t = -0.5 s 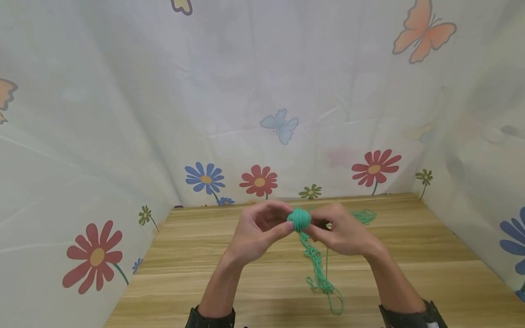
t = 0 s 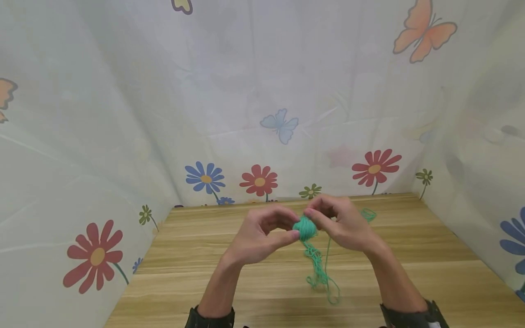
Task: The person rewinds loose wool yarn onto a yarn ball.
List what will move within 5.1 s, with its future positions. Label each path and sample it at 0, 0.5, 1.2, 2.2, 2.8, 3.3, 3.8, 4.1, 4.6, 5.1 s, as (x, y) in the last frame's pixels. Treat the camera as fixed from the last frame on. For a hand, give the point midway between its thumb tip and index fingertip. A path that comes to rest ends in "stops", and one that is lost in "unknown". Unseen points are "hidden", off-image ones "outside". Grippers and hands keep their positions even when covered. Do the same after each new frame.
green yarn ball with trailing strand: (305, 228) (305, 230) (292, 212) (295, 212) (303, 224) (295, 216) stops
left hand: (301, 227) (303, 228) (293, 211) (293, 211) (299, 223) (297, 215) stops
right hand: (309, 216) (317, 206) (303, 231) (301, 235) (309, 212) (306, 211) (305, 210) (302, 211) (304, 210) (307, 211)

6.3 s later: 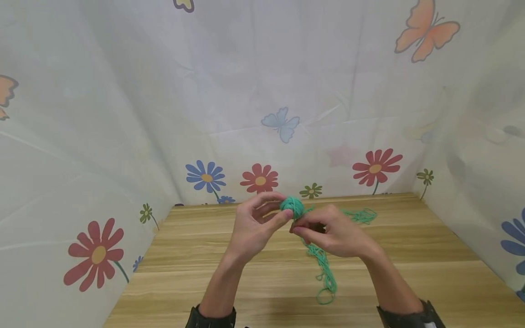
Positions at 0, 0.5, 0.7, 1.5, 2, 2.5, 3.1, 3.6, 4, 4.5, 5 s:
green yarn ball with trailing strand: (292, 209) (300, 222) (301, 225) (298, 220) (293, 210) (295, 211) (302, 225) (300, 224) (294, 214) (292, 209) (296, 214)
left hand: (292, 207) (299, 218) (302, 221) (300, 217) (294, 208) (294, 209) (302, 221) (301, 219) (296, 213) stops
right hand: (299, 234) (304, 221) (305, 217) (310, 217) (304, 229) (302, 235) (307, 213) (315, 206) (307, 220) (301, 235) (306, 232)

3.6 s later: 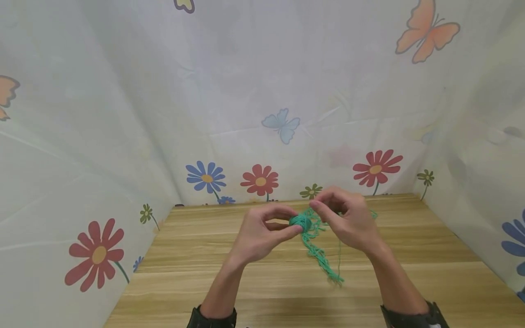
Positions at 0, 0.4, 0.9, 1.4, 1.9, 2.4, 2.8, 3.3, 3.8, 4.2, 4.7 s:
green yarn ball with trailing strand: (300, 224) (295, 215) (292, 210) (296, 215) (304, 226) (304, 229) (299, 220) (294, 212) (295, 213) (302, 221) (306, 231)
left hand: (302, 220) (296, 213) (293, 209) (295, 212) (302, 223) (304, 225) (300, 218) (295, 210) (295, 210) (300, 219) (305, 228)
right hand: (315, 207) (307, 220) (301, 236) (306, 232) (307, 219) (317, 206) (314, 215) (304, 233) (301, 238) (308, 226) (313, 212)

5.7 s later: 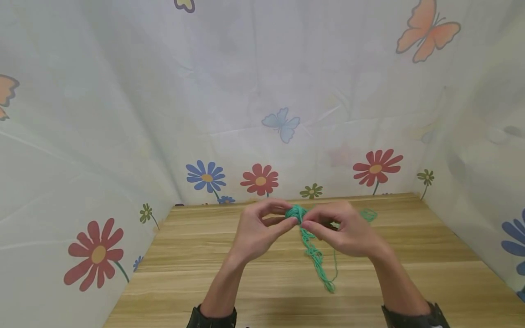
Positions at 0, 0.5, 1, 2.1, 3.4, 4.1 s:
green yarn ball with trailing strand: (296, 215) (292, 210) (297, 214) (308, 234) (292, 206) (306, 225)
left hand: (298, 213) (293, 208) (295, 213) (306, 232) (292, 206) (302, 223)
right hand: (308, 226) (304, 240) (302, 239) (317, 207) (304, 238) (312, 230)

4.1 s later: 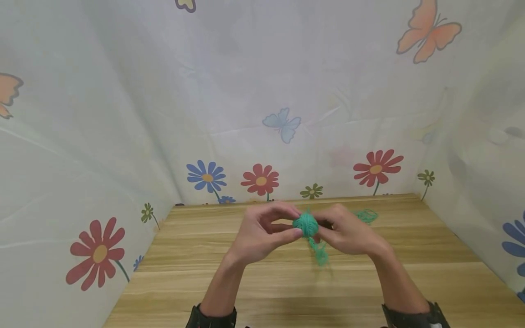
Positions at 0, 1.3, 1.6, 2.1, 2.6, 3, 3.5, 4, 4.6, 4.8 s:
green yarn ball with trailing strand: (306, 225) (297, 214) (294, 210) (291, 205) (297, 212) (308, 232) (310, 238) (300, 217) (291, 206) (294, 206)
left hand: (302, 223) (298, 214) (295, 209) (291, 204) (294, 212) (303, 230) (308, 235) (300, 217) (293, 206) (293, 206)
right hand: (312, 231) (312, 225) (315, 232) (312, 240) (306, 240) (310, 222) (319, 210) (315, 222) (313, 240) (311, 240)

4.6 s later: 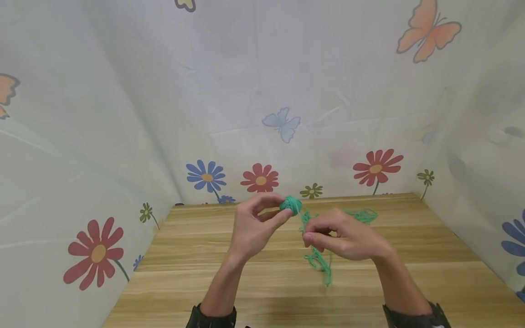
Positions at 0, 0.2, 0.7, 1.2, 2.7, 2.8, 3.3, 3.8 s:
green yarn ball with trailing strand: (290, 206) (293, 206) (306, 232) (311, 240) (298, 212) (299, 214) (307, 231) (303, 226)
left hand: (291, 206) (292, 206) (302, 230) (309, 237) (296, 211) (297, 213) (303, 229) (304, 224)
right hand: (312, 240) (310, 240) (311, 231) (318, 217) (305, 243) (305, 240) (311, 223) (317, 216)

